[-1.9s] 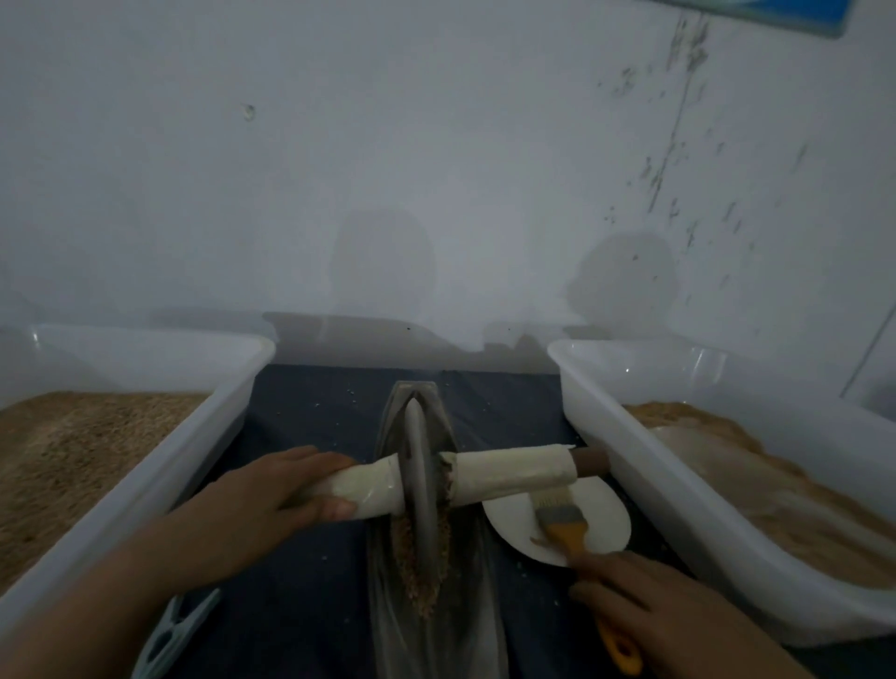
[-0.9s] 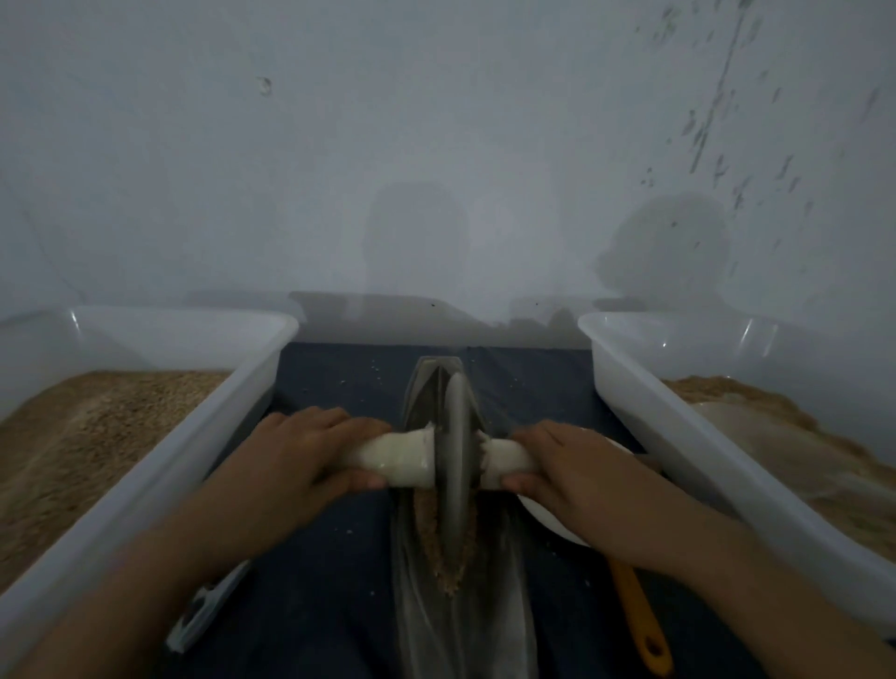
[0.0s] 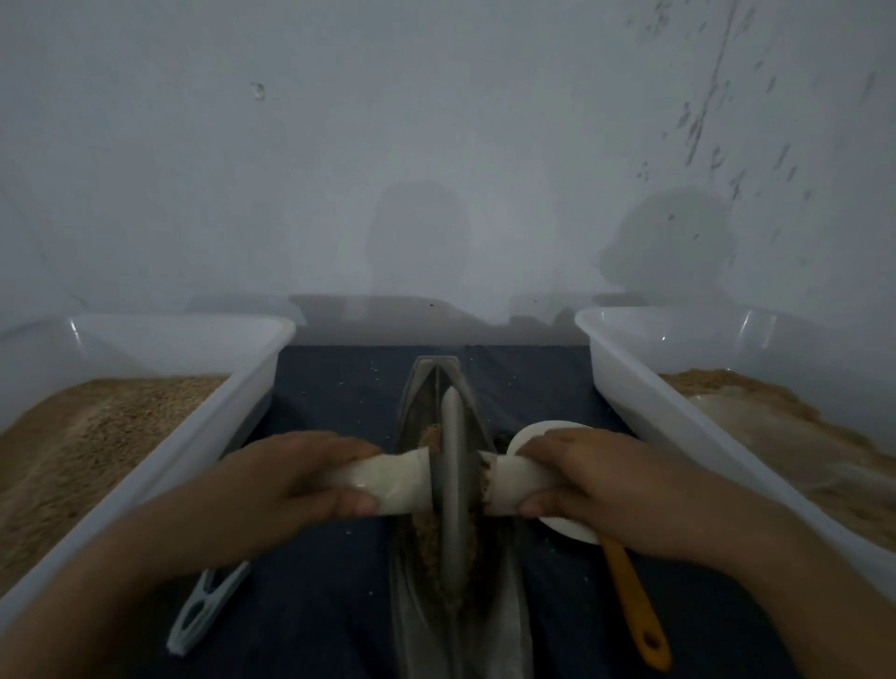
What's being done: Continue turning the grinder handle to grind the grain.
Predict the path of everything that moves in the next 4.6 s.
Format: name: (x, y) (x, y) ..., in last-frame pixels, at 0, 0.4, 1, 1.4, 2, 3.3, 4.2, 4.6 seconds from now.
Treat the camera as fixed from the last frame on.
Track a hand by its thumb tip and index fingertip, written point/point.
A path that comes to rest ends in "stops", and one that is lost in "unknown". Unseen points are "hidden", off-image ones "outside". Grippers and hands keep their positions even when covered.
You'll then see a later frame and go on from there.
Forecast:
metal grinding wheel with white handles: (455, 484) (442, 425) (449, 459) (450, 458) (448, 429) (447, 452) (443, 430) (455, 483)
left hand: (377, 497)/(398, 463) (382, 447)/(384, 397) (388, 477)/(397, 436) (379, 486)/(396, 442) (392, 457)/(384, 413) (381, 471)/(396, 433) (376, 450)/(385, 396) (379, 508)/(397, 465)
right hand: (504, 497)/(503, 462) (493, 430)/(487, 393) (498, 461)/(492, 433) (495, 464)/(490, 431) (493, 436)/(484, 391) (500, 452)/(486, 417) (503, 438)/(490, 392) (514, 502)/(502, 466)

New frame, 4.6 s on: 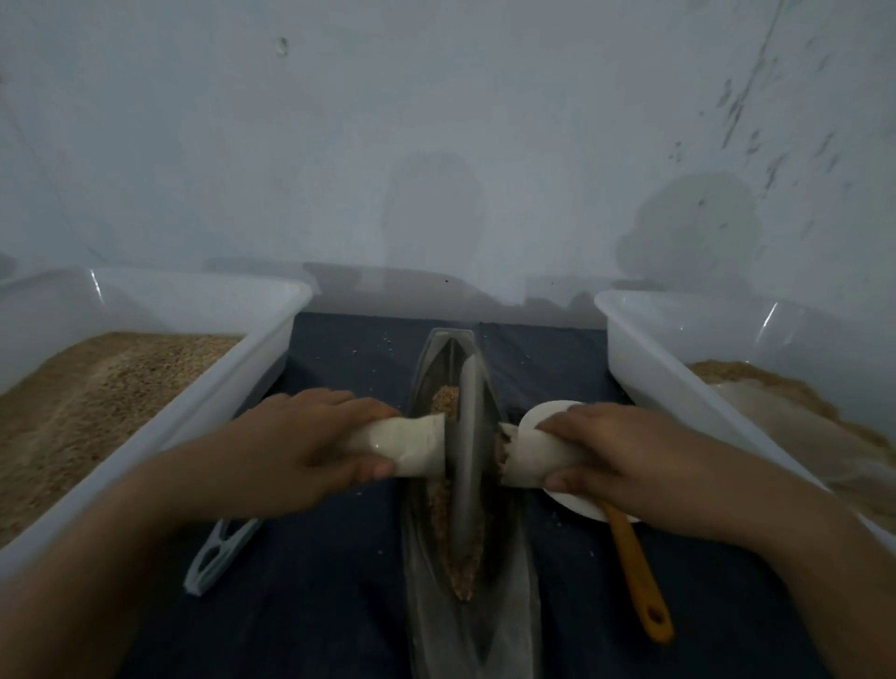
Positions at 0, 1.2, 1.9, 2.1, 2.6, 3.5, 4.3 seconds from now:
metal grinding wheel with white handles: (470, 451) (452, 419) (466, 465) (453, 409) (469, 470) (471, 464) (469, 461)
left hand: (395, 468)/(413, 429) (405, 442)/(398, 412) (397, 458)/(372, 463) (406, 421)/(389, 401) (374, 475)/(379, 455) (390, 453)/(370, 461) (388, 463)/(370, 470)
right hand: (528, 472)/(516, 438) (502, 439)/(509, 404) (520, 471)/(520, 449) (506, 420)/(505, 386) (523, 478)/(523, 455) stops

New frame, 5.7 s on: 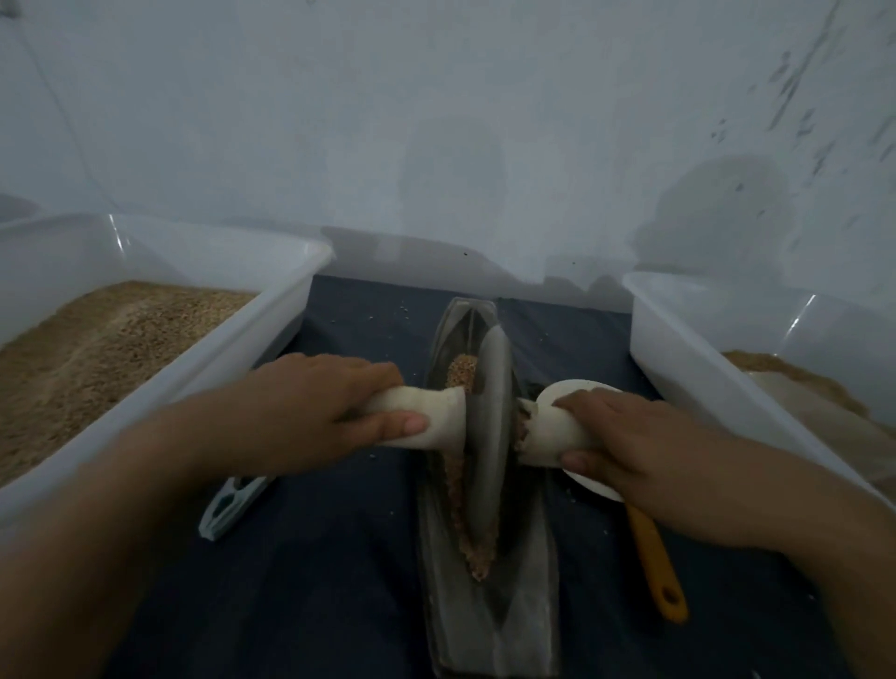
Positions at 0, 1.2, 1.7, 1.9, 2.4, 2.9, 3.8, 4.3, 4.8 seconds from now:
metal grinding wheel with white handles: (490, 427) (479, 370) (490, 437) (481, 389) (487, 424) (480, 362) (484, 378) (484, 399) (486, 431)
left hand: (417, 425)/(397, 420) (425, 379)/(398, 347) (417, 422)/(394, 432) (427, 393)/(402, 375) (415, 418)/(396, 416) (427, 373)/(397, 344) (436, 381)/(407, 351) (431, 385)/(401, 397) (415, 425)/(394, 425)
right hand: (544, 449)/(534, 417) (535, 383)/(527, 336) (551, 457)/(539, 429) (533, 399)/(523, 358) (546, 445)/(539, 420) (534, 380)/(527, 333) (537, 396)/(526, 348) (544, 412)/(529, 369) (561, 449)/(553, 445)

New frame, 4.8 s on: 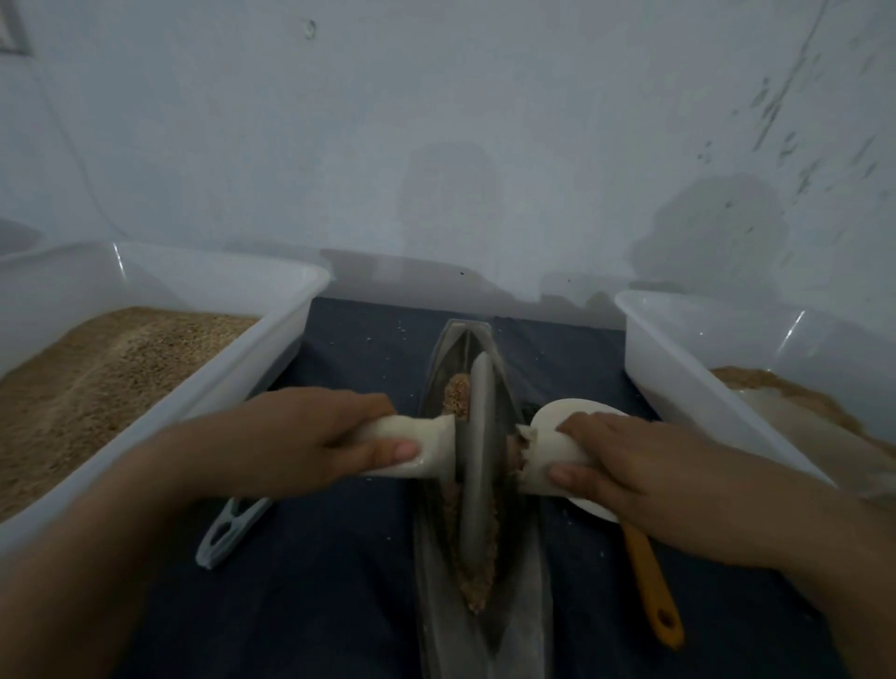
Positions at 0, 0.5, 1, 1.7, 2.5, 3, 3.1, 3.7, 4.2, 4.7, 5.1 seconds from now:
metal grinding wheel with white handles: (479, 455) (474, 388) (481, 448) (486, 463) (484, 467) (478, 384) (480, 402) (477, 385) (488, 466) (486, 388) (486, 457)
left hand: (408, 451)/(389, 450) (423, 397)/(393, 374) (414, 445)/(404, 438) (414, 456)/(403, 446) (414, 456)/(397, 450) (427, 394)/(404, 361) (427, 413)/(412, 376) (433, 392)/(403, 357) (412, 456)/(410, 452) (438, 396)/(407, 366) (414, 453)/(409, 445)
right hand: (552, 473)/(545, 468) (526, 402)/(531, 368) (541, 458)/(549, 463) (556, 490)/(581, 490) (548, 485)/(563, 476) (528, 401)/(523, 361) (529, 418)/(524, 383) (535, 397)/(524, 356) (556, 494)/(560, 484) (529, 407)/(526, 361) (540, 478)/(550, 466)

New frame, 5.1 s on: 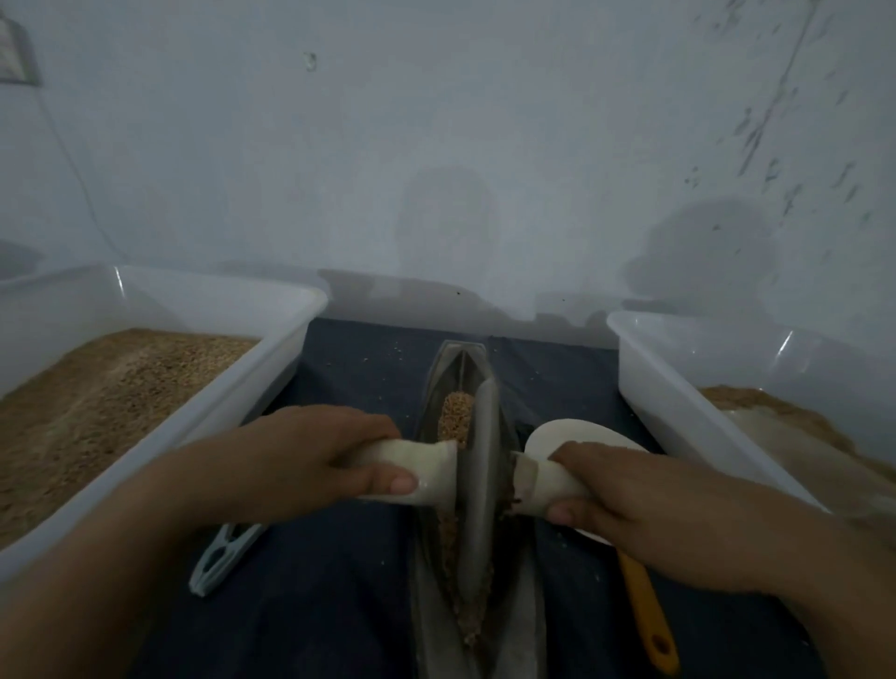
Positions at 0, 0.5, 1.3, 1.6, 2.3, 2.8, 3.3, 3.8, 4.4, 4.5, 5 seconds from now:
metal grinding wheel with white handles: (480, 480) (480, 430) (477, 419) (485, 491) (480, 478) (468, 407) (480, 487) (473, 409) (477, 411) (476, 398) (475, 478)
left hand: (408, 478)/(404, 468) (431, 432)/(414, 397) (432, 425)/(409, 386) (411, 485)/(399, 479) (422, 475)/(407, 463) (418, 417)/(411, 372) (416, 480)/(402, 485) (421, 414)/(419, 360) (419, 418)/(418, 373) (415, 416)/(412, 368) (407, 482)/(418, 466)
right hand: (534, 501)/(544, 489) (516, 452)/(515, 418) (518, 438)/(516, 399) (544, 516)/(542, 499) (538, 503)/(551, 500) (516, 421)/(511, 383) (540, 507)/(528, 482) (517, 427)/(515, 392) (522, 423)/(516, 386) (524, 416)/(518, 371) (536, 499)/(543, 497)

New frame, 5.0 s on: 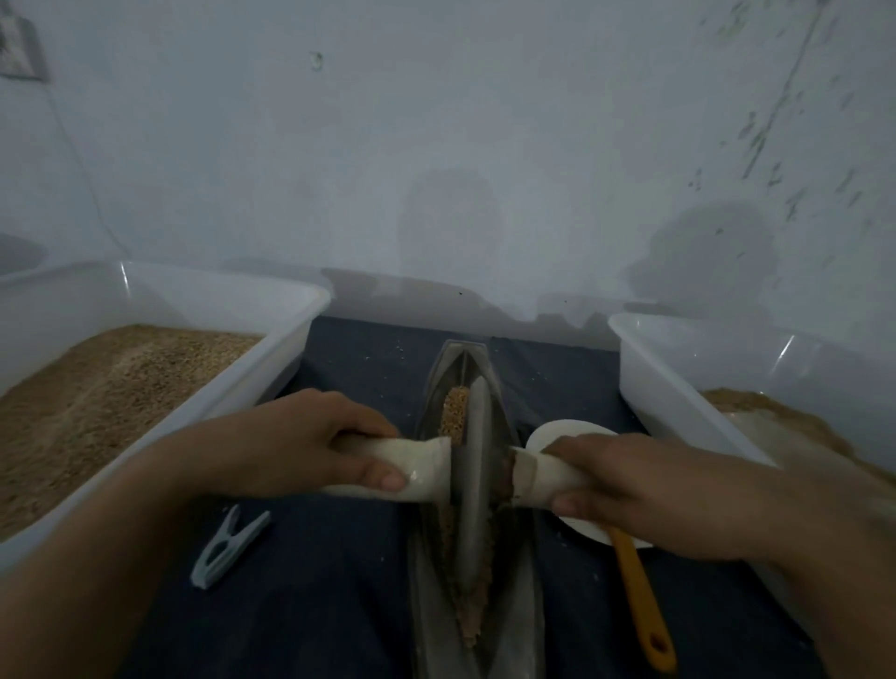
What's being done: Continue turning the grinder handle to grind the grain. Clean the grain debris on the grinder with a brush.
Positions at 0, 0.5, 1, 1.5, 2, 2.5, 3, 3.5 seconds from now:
metal grinding wheel with white handles: (476, 476) (474, 419) (478, 432) (478, 475) (475, 404) (467, 406) stops
orange-handled brush: (627, 554) (627, 554) (627, 554) (627, 554) (627, 554) (620, 543) (669, 409) (498, 495)
left hand: (409, 479)/(419, 463) (421, 420)/(423, 375) (420, 431)/(419, 396) (407, 487)/(418, 467) (417, 406)/(411, 377) (412, 420)/(409, 383) stops
right hand: (536, 497)/(543, 495) (524, 435)/(519, 404) (529, 442)/(523, 413) (544, 497)/(553, 493) (531, 408)/(523, 353) (603, 572)/(591, 585) (710, 372)/(669, 380) (490, 382)/(508, 428)

